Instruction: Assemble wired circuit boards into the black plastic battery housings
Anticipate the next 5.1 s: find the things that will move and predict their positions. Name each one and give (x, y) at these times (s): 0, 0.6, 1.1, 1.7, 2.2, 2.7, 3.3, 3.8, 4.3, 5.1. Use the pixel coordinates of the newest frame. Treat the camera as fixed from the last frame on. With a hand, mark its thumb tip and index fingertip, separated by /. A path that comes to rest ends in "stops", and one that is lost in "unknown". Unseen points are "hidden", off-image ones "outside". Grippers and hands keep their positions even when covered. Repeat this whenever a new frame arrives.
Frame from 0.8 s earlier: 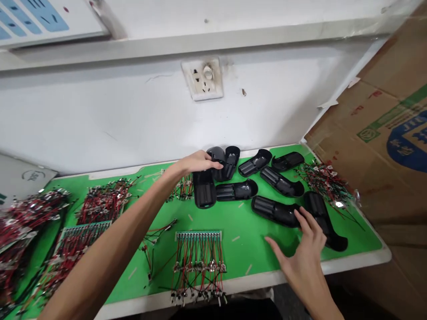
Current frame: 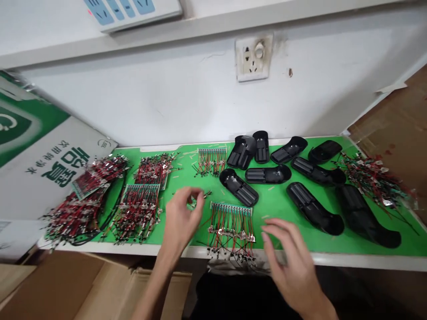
wired circuit board strip: (231, 227) (232, 234) (232, 233) (233, 232) (232, 233) (234, 232) (236, 234) stops
left hand: (205, 193)/(205, 196) (211, 214)/(214, 216) (187, 194)/(187, 198) (216, 210)/(220, 216) (209, 208)/(212, 214) (214, 212)/(218, 214) (220, 212)/(223, 218) (210, 208)/(211, 215) (222, 210)/(225, 215) (223, 212)/(226, 215)
right hand: (269, 240)/(262, 231) (218, 208)/(214, 210) (219, 206)/(216, 208) (222, 203)/(217, 205) (221, 203)/(217, 206) (228, 207)/(226, 208) (228, 206)/(224, 210) (227, 205)/(223, 208) (229, 204)/(226, 207) (233, 206)/(227, 200)

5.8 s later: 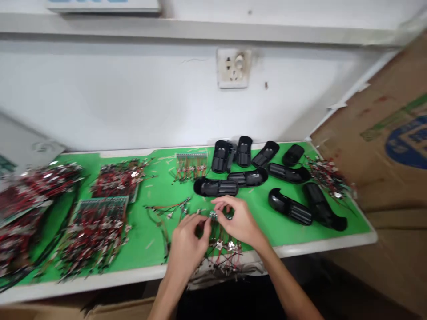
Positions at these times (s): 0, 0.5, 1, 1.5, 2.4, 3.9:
wired circuit board strip: (223, 240) (227, 241) (224, 234) (227, 240) (229, 237) (236, 236)
right hand: (221, 213)/(212, 205) (218, 209)/(210, 204) (218, 204)/(211, 201) (225, 211)/(224, 212) (229, 208)/(227, 210) (236, 207)/(232, 203)

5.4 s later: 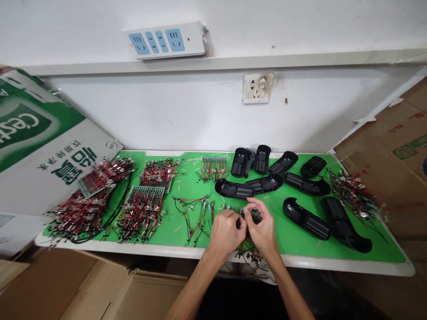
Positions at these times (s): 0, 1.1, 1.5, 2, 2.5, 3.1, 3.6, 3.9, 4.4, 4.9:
wired circuit board strip: (248, 240) (249, 235) (248, 233) (248, 234) (249, 238) (249, 237) (249, 232) stops
left hand: (238, 218)/(240, 227) (242, 213)/(243, 220) (234, 213)/(234, 219) (243, 213)/(244, 221) (243, 216)/(243, 226) (246, 216)/(245, 225) (244, 213)/(244, 220) (245, 209)/(246, 215) (247, 211)/(246, 220) (234, 209)/(233, 218)
right hand: (248, 209)/(248, 201) (248, 206)/(254, 195) (249, 205)/(254, 195) (249, 207)/(249, 204) (250, 210)/(248, 213) (253, 210)/(251, 213) (251, 210)/(250, 209) (251, 205)/(250, 206) (252, 207)/(250, 207) (257, 206)/(250, 201)

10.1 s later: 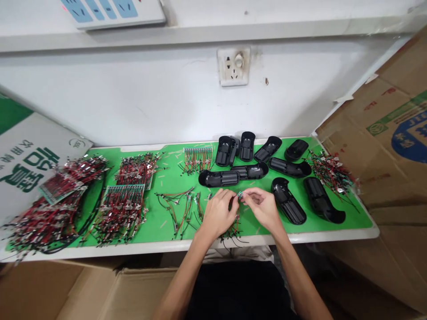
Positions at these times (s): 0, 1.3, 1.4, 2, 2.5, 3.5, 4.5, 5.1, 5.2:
wired circuit board strip: (237, 215) (241, 208) (247, 201) (258, 207) (253, 209) stops
left hand: (237, 198)/(238, 202) (229, 194)/(234, 186) (228, 193)/(233, 186) (235, 195)/(237, 186) (222, 204)/(232, 187) (237, 210)/(242, 210) (210, 184)/(214, 183) (212, 184)/(218, 181) (213, 183)/(218, 181)
right hand: (242, 195)/(242, 196) (246, 190)/(246, 192) (247, 186)/(247, 188) (250, 186)/(250, 186) (264, 205)/(262, 192) (250, 216)/(243, 210) (226, 188)/(226, 176) stops

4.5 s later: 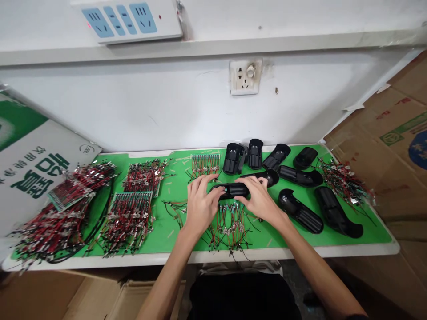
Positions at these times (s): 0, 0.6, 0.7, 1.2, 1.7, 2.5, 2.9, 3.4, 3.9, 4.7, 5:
black plastic battery housing: (229, 190) (230, 190) (229, 190) (233, 187) (228, 190) (239, 194) (240, 194) (241, 195) (242, 196) (241, 199) (244, 200)
left hand: (220, 192)/(225, 191) (222, 192)/(228, 189) (222, 191)/(228, 188) (211, 194)/(214, 191) (209, 190)/(211, 187) (236, 200)/(240, 199) (237, 201)/(240, 201) (237, 202)/(242, 202) (237, 203)/(241, 202) (237, 204)/(240, 191) (240, 205)/(242, 197)
right hand: (235, 196)/(235, 184) (236, 195)/(232, 182) (235, 196)/(232, 182) (239, 178)/(240, 178) (224, 170)/(218, 173) (256, 200)/(248, 186) (255, 200)/(246, 186) (256, 201)/(246, 186) (255, 202)/(246, 186) (255, 206)/(243, 192) (258, 208)/(245, 194)

